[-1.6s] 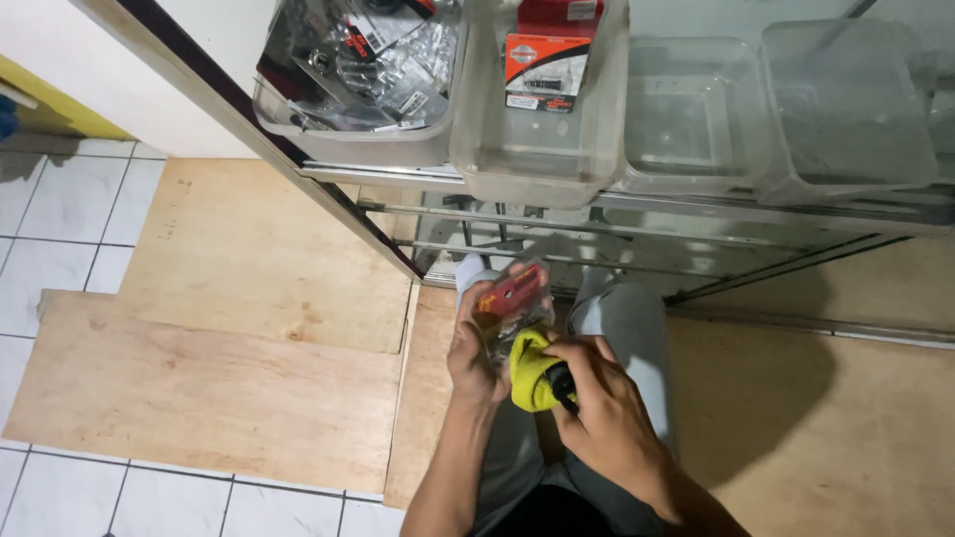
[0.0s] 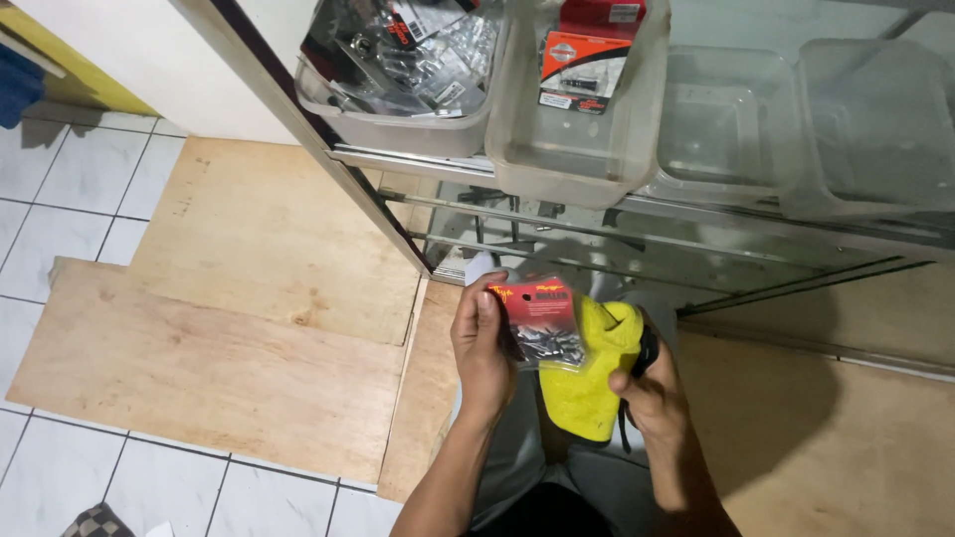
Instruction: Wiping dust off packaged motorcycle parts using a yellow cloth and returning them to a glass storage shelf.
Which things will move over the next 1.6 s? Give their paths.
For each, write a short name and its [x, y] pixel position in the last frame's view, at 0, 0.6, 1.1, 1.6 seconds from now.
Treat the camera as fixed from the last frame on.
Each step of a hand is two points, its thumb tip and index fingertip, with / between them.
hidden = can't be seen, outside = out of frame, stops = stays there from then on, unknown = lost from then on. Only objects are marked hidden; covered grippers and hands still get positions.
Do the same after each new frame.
red and clear plastic packet of metal parts: [540, 321] [564, 342] [537, 350] [495, 316]
yellow cloth with black backing: [591, 370] [603, 403] [608, 382] [594, 531]
left hand: [485, 295]/[507, 275] [533, 334]/[534, 298] [495, 364]/[542, 318] [479, 336]/[500, 299]
right hand: [601, 377]/[599, 317] [585, 382]/[613, 346] [605, 419]/[610, 406] outside

